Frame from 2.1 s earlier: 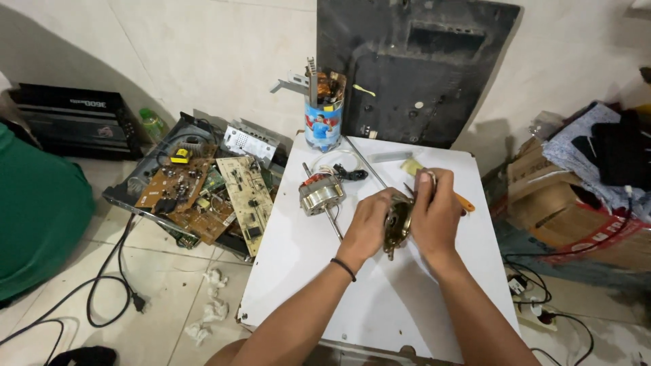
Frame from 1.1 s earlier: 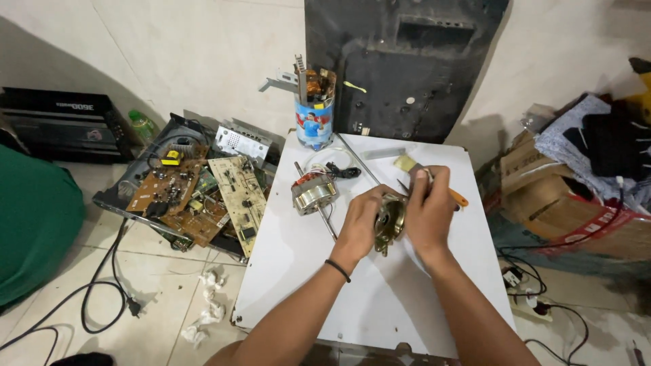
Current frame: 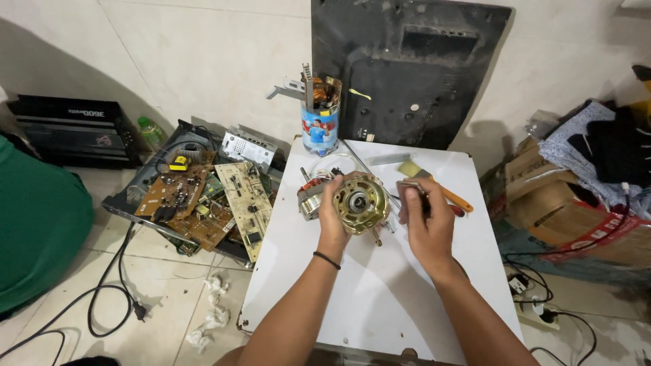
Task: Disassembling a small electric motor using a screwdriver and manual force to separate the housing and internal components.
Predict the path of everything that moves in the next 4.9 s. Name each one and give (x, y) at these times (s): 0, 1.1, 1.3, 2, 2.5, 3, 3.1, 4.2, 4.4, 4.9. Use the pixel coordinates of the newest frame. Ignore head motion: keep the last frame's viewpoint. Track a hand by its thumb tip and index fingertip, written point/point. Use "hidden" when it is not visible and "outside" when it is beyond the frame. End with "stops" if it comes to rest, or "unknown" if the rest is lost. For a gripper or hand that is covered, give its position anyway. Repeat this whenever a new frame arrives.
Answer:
folded brown sandpaper strip: (415, 196) (401, 204) (403, 202) (396, 209) (408, 199) (404, 204) (413, 195) (403, 198) (405, 201) (405, 203)
right hand: (410, 189)/(404, 184) (394, 202)/(380, 201) (396, 200)/(384, 199) (389, 202)/(379, 205) (400, 196)/(393, 194) (392, 196)/(389, 195) (405, 190)/(404, 191) (391, 199)/(389, 198) stops

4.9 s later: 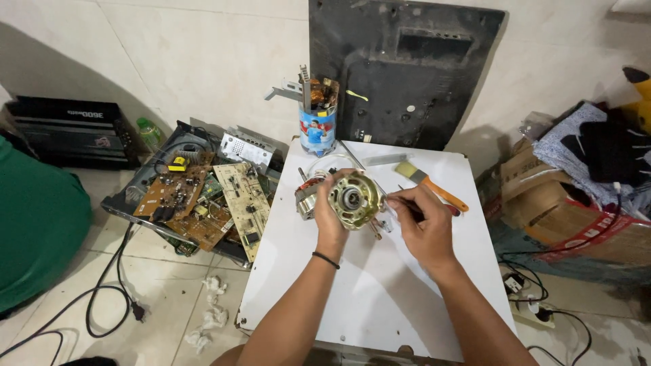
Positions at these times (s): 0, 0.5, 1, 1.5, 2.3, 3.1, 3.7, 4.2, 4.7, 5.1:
folded brown sandpaper strip: (403, 204) (401, 204) (399, 206) (401, 203) (399, 207) (406, 196) (407, 196) (410, 188) (401, 197) (395, 205)
left hand: (327, 176)/(349, 169) (325, 176)/(352, 171) (329, 177)/(352, 170) (326, 177)/(348, 169) (324, 179)/(343, 173) (321, 177)/(334, 174) (329, 167)/(366, 157) (332, 171)/(362, 160) (323, 169)/(352, 157) (323, 169)/(353, 159)
right hand: (389, 199)/(389, 199) (390, 198)/(387, 199) (387, 198)/(385, 201) (386, 198)/(386, 201) (387, 201)/(386, 204) (399, 195)/(392, 196) (390, 200)/(391, 208) (406, 189)/(396, 191) (389, 196)/(392, 193) (385, 200)/(382, 199)

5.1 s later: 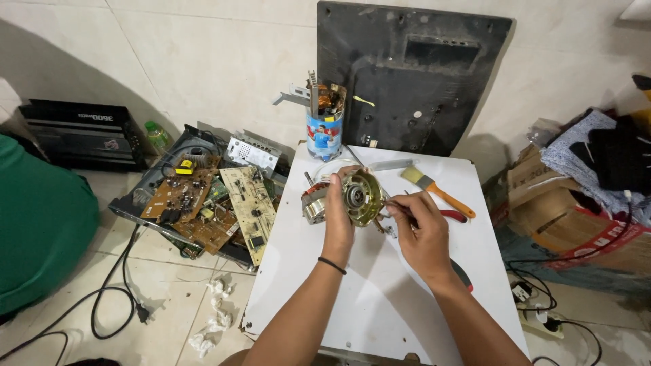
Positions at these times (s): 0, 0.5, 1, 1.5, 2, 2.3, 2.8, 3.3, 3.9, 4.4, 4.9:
folded brown sandpaper strip: (402, 209) (395, 215) (389, 222) (386, 222) (386, 221) (381, 231) (383, 228) (386, 222) (380, 231) stops
left hand: (330, 173)/(359, 163) (331, 183)/(361, 174) (327, 184)/(354, 175) (324, 188)/(352, 175) (320, 190)/(349, 175) (326, 189)/(354, 176) (327, 190)/(355, 178) (323, 191)/(350, 177) (328, 189)/(356, 179) stops
right hand: (391, 205)/(389, 204) (383, 210)/(382, 211) (378, 214)/(377, 216) (374, 217)/(373, 217) (371, 219)/(371, 220) (371, 220)/(372, 222) (371, 221)/(371, 220) (375, 217)/(374, 221) (370, 225)/(370, 226) stops

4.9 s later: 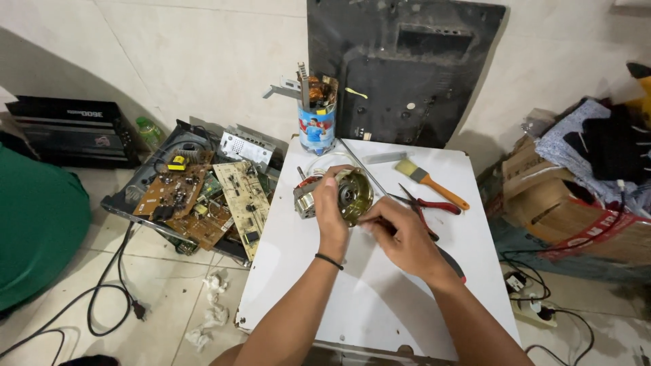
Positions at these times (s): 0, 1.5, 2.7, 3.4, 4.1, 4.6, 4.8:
brass-colored motor end cover: (352, 196) (363, 200) (379, 206) (369, 197) (380, 203) (366, 197) (366, 198)
folded brown sandpaper strip: (377, 222) (403, 198) (393, 196) (381, 211) (389, 206) (415, 187) (402, 193)
left hand: (326, 182)/(353, 171) (334, 185)/(369, 171) (369, 175)/(387, 177) (354, 171)/(372, 173) (368, 180)/(381, 184) (340, 170)/(360, 164) (342, 168)/(363, 164)
right hand: (369, 218)/(368, 220) (395, 195)/(393, 195) (394, 199)/(390, 192) (383, 210)/(383, 204) (394, 215)/(388, 208) (413, 187)/(415, 186) (399, 193)/(402, 190)

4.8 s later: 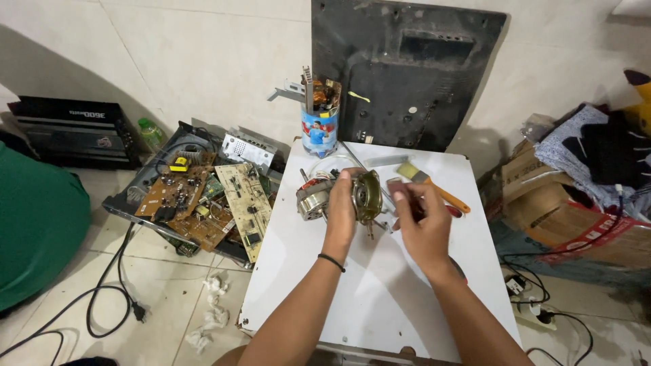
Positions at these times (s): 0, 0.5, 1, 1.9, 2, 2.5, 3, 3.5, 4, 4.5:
brass-colored motor end cover: (366, 198) (378, 210) (380, 216) (390, 211) (388, 209) (393, 209) (390, 207) (387, 209) (372, 207) (378, 208)
folded brown sandpaper strip: (402, 194) (387, 213) (390, 215) (398, 216) (397, 215) (402, 209) (400, 213) (394, 213) (387, 214) (397, 215)
left hand: (343, 168)/(364, 165) (369, 181)/(379, 185) (373, 185)/(382, 190) (380, 188)/(380, 186) (381, 189)/(382, 189) (383, 193)/(380, 185) (379, 187)/(380, 189) (380, 187)/(385, 189) (356, 178)/(369, 180) (366, 184)/(376, 185)
right hand: (398, 194)/(402, 191) (391, 215)/(390, 209) (394, 219)/(393, 212) (392, 218)/(393, 207) (396, 221)/(396, 209) (387, 207)/(393, 213) (388, 216)/(392, 212) (397, 217)/(396, 210) (393, 194)/(391, 205) (419, 187)/(417, 203)

